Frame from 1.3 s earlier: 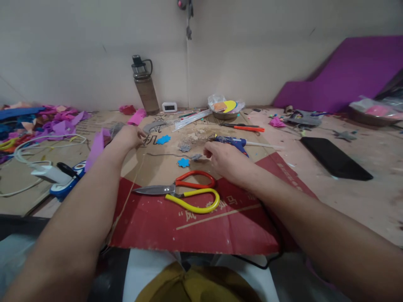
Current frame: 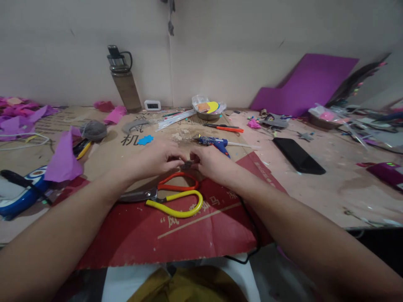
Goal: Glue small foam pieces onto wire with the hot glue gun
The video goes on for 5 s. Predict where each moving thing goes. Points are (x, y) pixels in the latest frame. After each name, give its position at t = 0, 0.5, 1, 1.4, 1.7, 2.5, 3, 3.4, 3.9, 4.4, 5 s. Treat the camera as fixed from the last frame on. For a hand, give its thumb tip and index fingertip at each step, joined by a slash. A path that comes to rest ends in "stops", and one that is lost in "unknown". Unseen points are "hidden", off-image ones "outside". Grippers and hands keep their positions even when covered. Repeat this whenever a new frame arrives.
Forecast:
left hand: (182, 159)/(185, 161) (183, 171)/(187, 173) (185, 172)/(186, 177) (186, 169)/(187, 171) (185, 153)/(184, 154) (187, 154)/(181, 157) (185, 143)/(175, 148) (184, 139)/(180, 147) (188, 149)/(182, 152) (188, 143)/(180, 151) (176, 126)/(186, 127)
right hand: (195, 165)/(193, 163) (198, 163)/(194, 162) (192, 144)/(196, 147) (189, 144)/(194, 147) (187, 147)/(193, 149) (185, 152)/(189, 155) (186, 143)/(191, 149) (186, 141)/(190, 149) (184, 146)/(187, 155) (188, 137)/(189, 150) (181, 149)/(179, 135)

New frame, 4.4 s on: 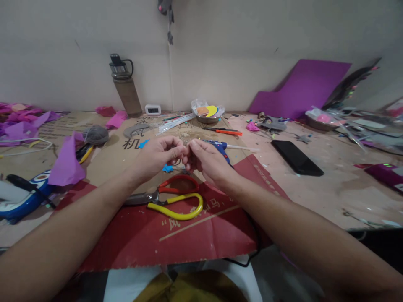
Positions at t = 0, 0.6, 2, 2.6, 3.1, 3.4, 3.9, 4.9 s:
short thin grey wire strand: (187, 148) (179, 148) (151, 160) (142, 159) hidden hidden hidden hidden
left hand: (188, 147)/(180, 154) (176, 131)/(186, 131) (171, 134)/(166, 140) (161, 130)/(157, 136) (167, 139)/(162, 145) (170, 141)/(166, 146) (172, 135)/(172, 139) (165, 143)/(158, 145)
right hand: (188, 141)/(189, 153) (181, 152)/(179, 139) (181, 164)/(186, 180) (206, 231)/(181, 232) (154, 213)/(160, 209) (183, 145)/(180, 153) (174, 137)/(178, 134) (199, 135)/(198, 139)

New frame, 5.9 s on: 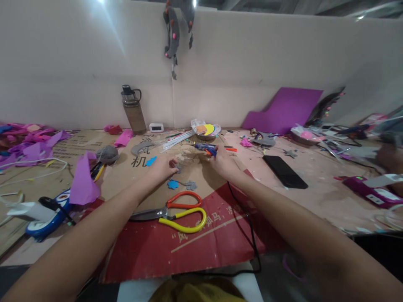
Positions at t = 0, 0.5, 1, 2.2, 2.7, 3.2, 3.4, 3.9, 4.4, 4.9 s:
small grey foam flower: (175, 170) (176, 169) (176, 163) (184, 170) stops
left hand: (177, 169)/(178, 165) (167, 154)/(165, 159) (174, 159)/(174, 154) (172, 164)/(170, 166) stops
right hand: (215, 157)/(214, 151) (179, 173)/(178, 164) (181, 168)/(180, 158) (210, 162)/(212, 163) (215, 150)/(214, 154) (209, 160)/(214, 155) (208, 160)/(210, 154) (208, 162)/(209, 156) stops

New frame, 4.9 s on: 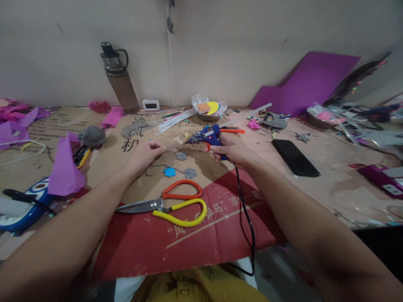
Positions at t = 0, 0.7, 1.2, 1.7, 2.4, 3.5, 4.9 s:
blue hot glue gun: (208, 135) (203, 141) (203, 143) (202, 143) (203, 143) (203, 143) (215, 142)
right hand: (209, 149)/(211, 142) (206, 155)/(205, 148) (204, 157)/(203, 149) (204, 157)/(204, 150) (206, 156)/(206, 150) (205, 155)/(204, 149) (216, 142)/(221, 143)

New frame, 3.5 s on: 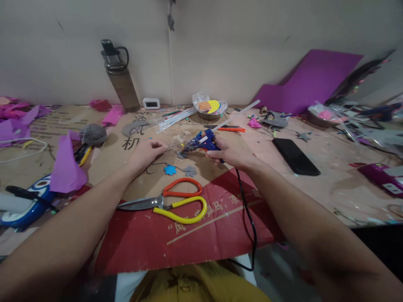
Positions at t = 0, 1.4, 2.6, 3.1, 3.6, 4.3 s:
blue hot glue gun: (203, 141) (215, 140) stops
left hand: (169, 149)/(165, 152) (175, 151)/(172, 154) (176, 153)/(175, 153) stops
right hand: (206, 153)/(205, 147) (216, 141)/(221, 142) (186, 153)/(186, 156) stops

